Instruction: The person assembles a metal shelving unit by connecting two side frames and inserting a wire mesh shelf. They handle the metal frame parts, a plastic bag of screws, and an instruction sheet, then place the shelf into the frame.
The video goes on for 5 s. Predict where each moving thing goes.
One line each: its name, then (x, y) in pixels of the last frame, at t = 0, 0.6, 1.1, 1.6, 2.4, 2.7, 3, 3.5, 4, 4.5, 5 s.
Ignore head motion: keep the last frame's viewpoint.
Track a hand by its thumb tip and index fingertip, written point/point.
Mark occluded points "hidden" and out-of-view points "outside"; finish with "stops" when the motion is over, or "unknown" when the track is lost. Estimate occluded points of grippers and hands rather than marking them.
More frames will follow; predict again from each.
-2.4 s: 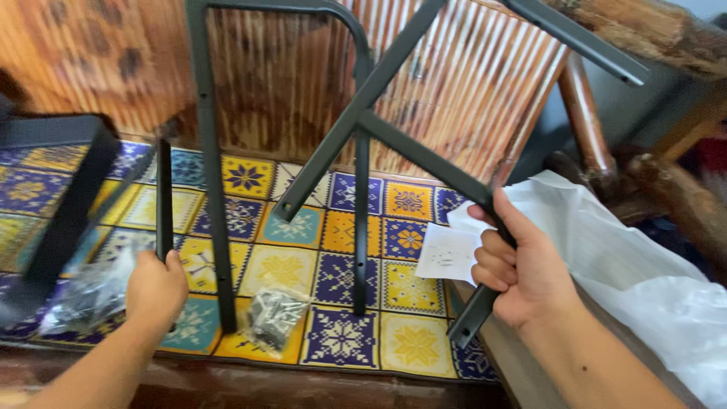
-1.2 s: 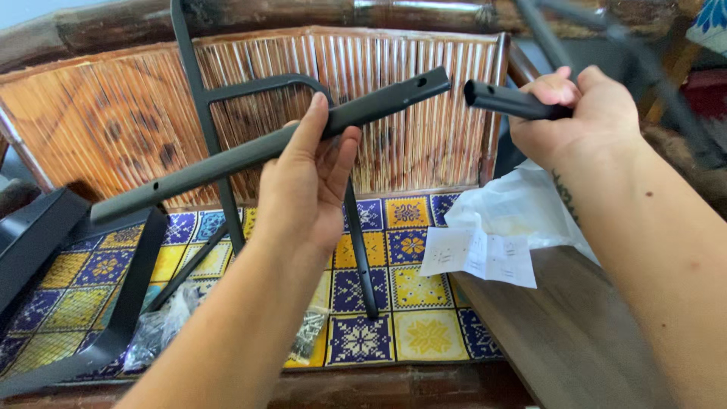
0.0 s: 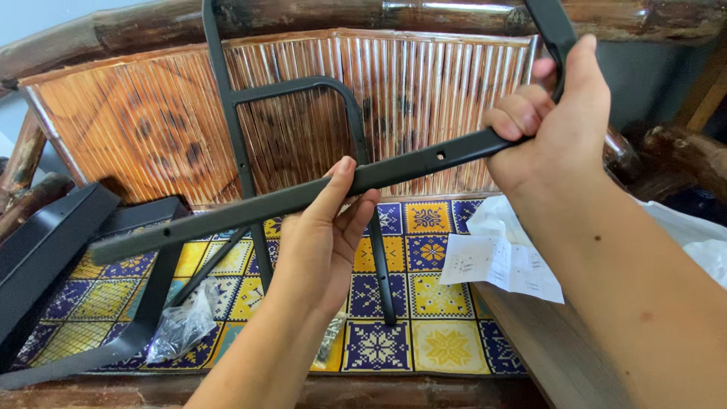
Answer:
black metal side frame: (553, 28) (487, 29) (349, 30) (276, 38) (325, 32) (344, 19) (325, 28) (328, 49) (339, 22) outside (467, 3)
straight black metal tube: (267, 207) (417, 276) (419, 281) (410, 283) (397, 301) (381, 276) (346, 248) (337, 240) (354, 262) (427, 305) (456, 326)
straight black metal tube: (208, 267) (208, 267) (208, 267) (208, 267) (208, 267) (208, 261) (208, 259) (220, 273) (129, 167) (151, 157) (157, 256)
left hand: (345, 166)/(355, 172) (386, 235)/(394, 279) (290, 171)/(282, 171) (233, 102)/(263, 119) (259, 105)/(302, 134) (249, 195)/(260, 207) (197, 277)/(189, 268) (201, 295)/(192, 292) (139, 206)/(137, 210) (135, 224)/(156, 232) (178, 238)/(178, 238)
right hand: (601, 36)/(550, 72) (534, 21)/(505, 70) (487, 51)/(463, 95) (444, 58)/(415, 105) (274, 78)/(266, 77) (297, 59)/(291, 63) (289, 58)/(283, 60) (302, 58)/(300, 64) (303, 46)/(296, 46) (359, 27)/(355, 36) (392, 32)/(389, 44)

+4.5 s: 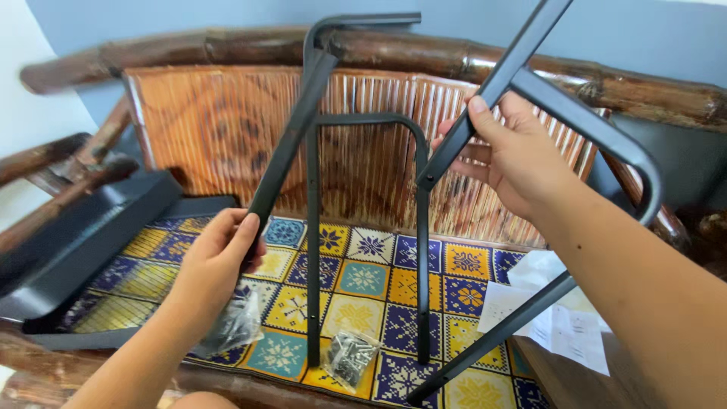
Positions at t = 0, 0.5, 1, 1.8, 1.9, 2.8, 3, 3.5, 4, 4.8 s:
black metal side frame: (534, 89) (572, 105) (579, 112) (652, 129) (657, 129) (640, 125) (646, 123) (637, 123) (633, 120) (638, 116)
straight black metal tube: (486, 343) (509, 368) (505, 376) (532, 369) (533, 365) (538, 368) (534, 366) (526, 363) (526, 361) (532, 358)
straight black metal tube: (278, 165) (271, 246) (326, 289) (383, 275) (392, 267) (394, 243) (395, 265) (403, 271) (406, 271) (388, 249)
left hand: (253, 216)/(262, 225) (287, 235)/(287, 235) (312, 271)/(329, 266) (371, 262)/(389, 257) (378, 258)/(396, 255) (380, 242)/(396, 230) (379, 261)/(395, 248) (389, 267)/(408, 254) (387, 271)/(409, 256) (373, 245)/(387, 239)
right hand: (476, 103)/(469, 108) (504, 112)/(496, 120) (512, 118)/(503, 124) (582, 123)/(569, 125) (583, 122)/(571, 124) (565, 124)/(557, 126) (569, 122)/(559, 124) (564, 122)/(557, 122) (560, 120)/(551, 119) (559, 119)/(551, 114)

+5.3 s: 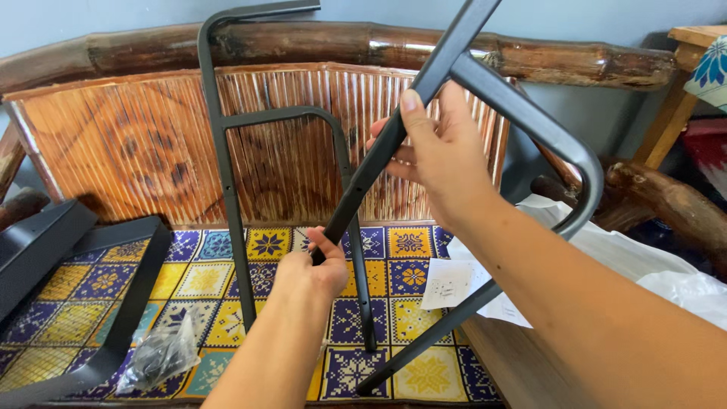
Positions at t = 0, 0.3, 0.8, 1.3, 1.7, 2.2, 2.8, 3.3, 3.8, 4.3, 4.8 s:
black metal side frame: (482, 80) (477, 78) (399, 63) (289, 90) (233, 92) (263, 103) (258, 92) (231, 96) (234, 110) (234, 124) (239, 102)
straight black metal tube: (427, 339) (438, 337) (411, 348) (356, 359) (337, 337) (398, 326) (399, 309) (397, 293) (385, 320) (388, 341) (402, 309)
straight black metal tube: (320, 252) (321, 249) (296, 268) (251, 294) (224, 305) (255, 320) (259, 303) (252, 296) (249, 316) (243, 333) (256, 309)
left hand: (306, 246)/(320, 238) (306, 246)/(326, 242) (286, 252)/(300, 284) (213, 96)/(242, 104) (189, 92)/(211, 126) (216, 93)/(234, 128) (175, 68)/(236, 117) (154, 59)/(205, 107) (163, 76)/(216, 126) (156, 79)/(206, 129) (222, 182)/(252, 207)
right hand: (409, 97)/(407, 94) (406, 99)/(405, 97) (330, 100)/(334, 89) (227, 145)/(239, 140) (383, 145)/(438, 126) (427, 147)/(442, 188) (421, 151)/(432, 187) (420, 95)/(427, 120) (308, 83)/(339, 111) (332, 96)/(354, 122) (457, 119)/(406, 155)

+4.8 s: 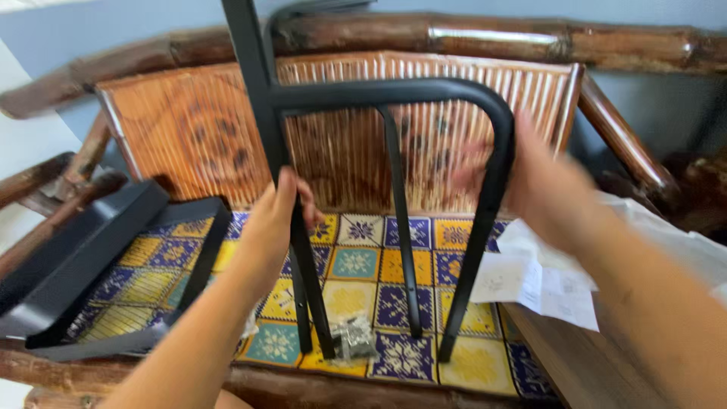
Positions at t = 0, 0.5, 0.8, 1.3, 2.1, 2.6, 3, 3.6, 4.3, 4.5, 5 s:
black metal side frame: (307, 97) (356, 75) (374, 103) (382, 106) stops
straight black metal tube: (462, 295) (471, 282) (480, 299) (477, 291) (474, 274) stops
straight black metal tube: (312, 290) (338, 278) (345, 294) (353, 282) (349, 272) stops
clear bag of screws: (352, 339) (352, 339) (352, 339) (352, 339) (352, 339) (331, 320) (266, 299) (223, 313) (237, 318) (241, 319) (268, 251)
left hand: (287, 171)/(310, 196) (325, 194)/(339, 199) (344, 208)/(349, 200) (350, 215)/(353, 204) (331, 343)/(333, 333) (319, 310)/(326, 302) (251, 300)/(240, 287) (208, 311)/(194, 298) (222, 317)/(212, 302) (229, 317)/(218, 301) (251, 284)/(250, 267)
right hand: (520, 112)/(462, 150) (490, 194)/(469, 204) (487, 204)/(471, 206) (489, 205)/(476, 205) (458, 273)/(459, 257) (446, 294)/(440, 288) (430, 301)/(425, 300) (437, 315)/(429, 313) (445, 323)/(438, 320) (446, 326)/(438, 324) (448, 328)/(441, 327)

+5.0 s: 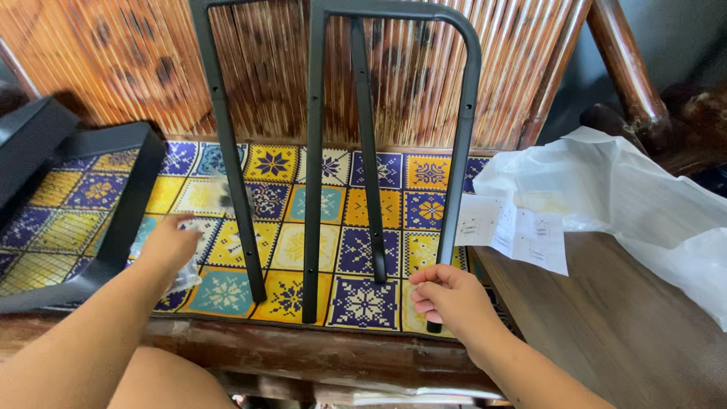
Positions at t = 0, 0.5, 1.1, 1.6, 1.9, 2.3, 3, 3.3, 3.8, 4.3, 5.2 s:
clear bag of screws: (216, 195) (220, 192) (220, 192) (220, 192) (209, 188) (245, 176) (414, 254) (427, 261) (439, 262) (473, 237) (447, 207)
clear bag of black parts: (179, 273) (165, 260) (172, 275) stops
left hand: (196, 235)/(195, 214) (161, 273)/(145, 258) (185, 238)/(185, 228) (211, 203)/(207, 213) (199, 188)/(199, 188) (188, 169)/(196, 171) (429, 203)/(418, 202) (438, 235)/(417, 233) (442, 207)/(429, 227) (482, 214)/(470, 205) (394, 176)/(404, 152)
right hand: (421, 287)/(412, 284) (414, 292)/(407, 289) (412, 285)/(406, 284) (406, 253)/(397, 254) (392, 250)/(382, 252) (368, 194)/(359, 189) (437, 216)/(430, 217) (441, 234)/(436, 237) (460, 231)/(458, 227) (434, 237)/(441, 217) (438, 233)/(469, 177)

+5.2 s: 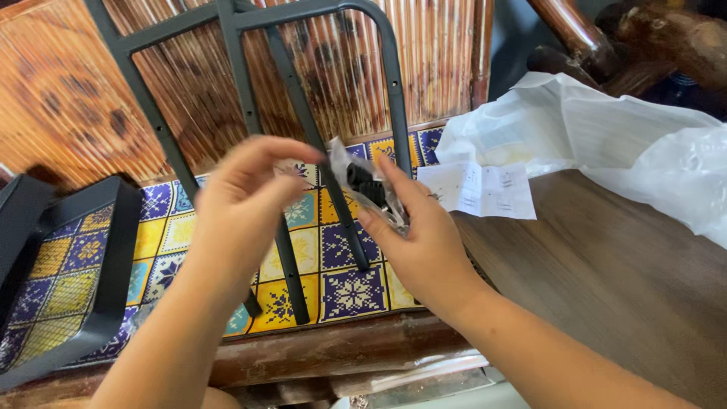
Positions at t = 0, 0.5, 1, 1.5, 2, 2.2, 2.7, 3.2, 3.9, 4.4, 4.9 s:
clear bag of screws: (369, 187) (351, 190) (346, 195) (339, 202) (336, 213) (323, 223) (201, 274) (199, 270) (177, 246) (245, 169) (265, 129)
left hand: (302, 173)/(307, 148) (317, 191)/(324, 155) (332, 218)/(340, 186) (322, 199)/(324, 193) (322, 221)/(312, 208) (312, 228)/(305, 220) (193, 278)/(180, 278) (197, 274)/(188, 269) (150, 242)/(156, 238) (188, 158)/(213, 144) (219, 123)/(239, 111)
right hand: (362, 214)/(382, 155) (339, 241)/(355, 159) (345, 247)/(365, 165) (338, 245)/(360, 167) (341, 256)/(356, 183) (354, 250)/(367, 202) (341, 280)/(336, 269) (344, 282)/(341, 279) (311, 261)/(307, 260) (289, 189)/(275, 168) (318, 169)/(312, 126)

